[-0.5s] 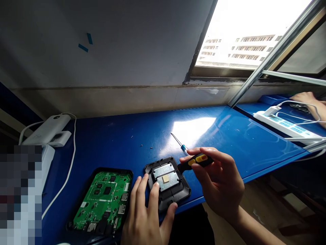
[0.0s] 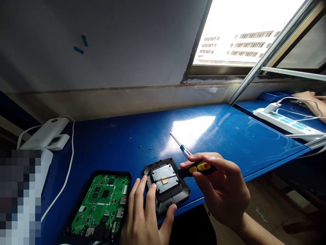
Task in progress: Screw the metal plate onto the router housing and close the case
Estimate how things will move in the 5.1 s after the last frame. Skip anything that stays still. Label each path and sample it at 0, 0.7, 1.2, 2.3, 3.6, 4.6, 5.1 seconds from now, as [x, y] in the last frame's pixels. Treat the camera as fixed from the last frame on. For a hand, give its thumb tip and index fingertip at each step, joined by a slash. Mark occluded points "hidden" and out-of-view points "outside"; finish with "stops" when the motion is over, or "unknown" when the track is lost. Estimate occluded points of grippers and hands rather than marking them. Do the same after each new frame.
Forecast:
black and yellow screwdriver: [193, 169] [187, 162] [170, 163] [162, 163] [159, 164] stops
right hand: [194, 174]/[205, 159] [189, 166]/[193, 145] [172, 165]/[162, 144] [152, 166]/[147, 148] [165, 156]/[150, 140] [164, 159]/[148, 142] [162, 160]/[146, 145]

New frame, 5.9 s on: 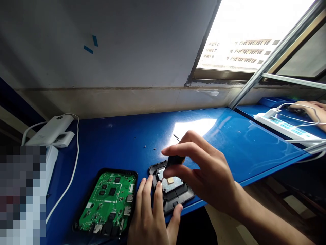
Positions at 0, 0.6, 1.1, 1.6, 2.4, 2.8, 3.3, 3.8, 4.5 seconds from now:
black and yellow screwdriver: [173, 163] [174, 168] [175, 168] [172, 166] [170, 172] [166, 175] [165, 168] [166, 169] [167, 173]
right hand: [162, 170]/[162, 152] [168, 175]/[166, 158] [163, 179]/[164, 160] [168, 173]/[161, 156] [160, 185]/[163, 167] [166, 181]/[155, 160] [175, 169]/[158, 146] [171, 172]/[158, 155] [170, 180]/[157, 153]

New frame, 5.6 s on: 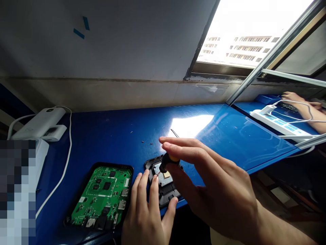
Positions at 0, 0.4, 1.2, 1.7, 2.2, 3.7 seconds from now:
black and yellow screwdriver: [167, 162] [164, 169] [167, 162] [164, 162] [167, 160] [170, 157]
right hand: [169, 166]/[163, 152] [163, 177]/[157, 163] [167, 172]/[160, 152] [158, 166]/[157, 153] [168, 166]/[161, 154] [165, 159]/[166, 150]

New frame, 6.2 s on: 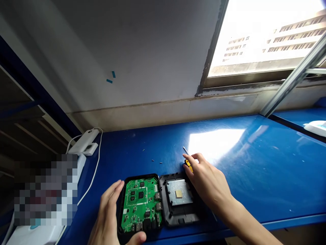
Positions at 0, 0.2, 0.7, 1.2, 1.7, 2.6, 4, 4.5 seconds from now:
green circuit board: [142, 203] [140, 204] [138, 208] [135, 209] [134, 207] [130, 194] [147, 206] [150, 211]
black router housing tray: [140, 207] [139, 206] [140, 210] [141, 211] [142, 210] [142, 211] [135, 221] [135, 221]
left hand: [141, 228]/[122, 183] [142, 231]/[125, 177] [137, 236]/[126, 178] [140, 232]/[127, 178] [138, 232]/[128, 180] [133, 228]/[118, 175] [134, 211]/[122, 171] [133, 216]/[129, 176]
right hand: [188, 164]/[184, 156] [186, 165]/[184, 156] [168, 234]/[158, 197] [170, 227]/[158, 201] [169, 223]/[155, 192] [160, 198]/[146, 167] [167, 217]/[158, 160] [171, 221]/[158, 165]

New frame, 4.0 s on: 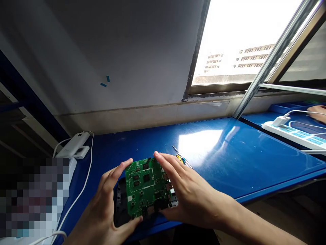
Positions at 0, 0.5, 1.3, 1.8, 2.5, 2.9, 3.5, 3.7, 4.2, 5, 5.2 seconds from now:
green circuit board: [147, 187] [150, 190] [151, 188] [143, 202] [144, 193] [143, 201] [145, 196] [141, 199] [122, 207] [131, 189] [130, 195]
left hand: [133, 201]/[123, 164] [131, 206]/[129, 168] [146, 197]/[143, 167] [124, 177]/[123, 156] [138, 205]/[106, 172] [137, 212]/[125, 175] [143, 204]/[143, 177] [146, 207]/[137, 175] [139, 196]/[125, 162] [125, 228]/[116, 174] [124, 223]/[115, 176]
right hand: [162, 203]/[154, 152] [166, 206]/[155, 155] [162, 212]/[150, 165] outside/[152, 158] [159, 228]/[157, 155] [162, 232]/[153, 161] [154, 221]/[144, 168] [148, 227]/[139, 178] [153, 244]/[140, 166] [156, 193]/[136, 160] [155, 194]/[130, 166]

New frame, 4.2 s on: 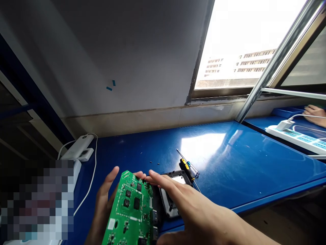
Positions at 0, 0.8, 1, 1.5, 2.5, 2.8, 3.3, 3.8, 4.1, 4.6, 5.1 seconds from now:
green circuit board: [131, 211] [138, 193] [138, 199] [138, 203] [139, 208] stops
black router cover with metal plate: [176, 193] [176, 193] [176, 193] [176, 193] [176, 193] [176, 193] [176, 193] [174, 192] [174, 184] [159, 200] [155, 209]
black router housing tray: [154, 207] [140, 210] [140, 210] [139, 210] [139, 212] [140, 210] [138, 209] [138, 209] [138, 209] hidden hidden
left hand: [146, 200]/[131, 165] [130, 234]/[121, 177] [129, 229]/[121, 179] [127, 230]/[121, 180] [126, 241]/[127, 184] [125, 237]/[130, 184] [128, 231]/[134, 196] [130, 232]/[134, 194] [139, 228]/[131, 185] [155, 231]/[144, 174] [148, 230]/[147, 181]
right hand: outside/[148, 169] [162, 198]/[142, 163] [161, 198]/[136, 169] [161, 201]/[135, 174] [162, 207]/[138, 175] [162, 215]/[141, 179] [180, 206]/[162, 167] [197, 217]/[170, 166] [191, 206]/[171, 161] [181, 228]/[160, 182] [177, 235]/[166, 202]

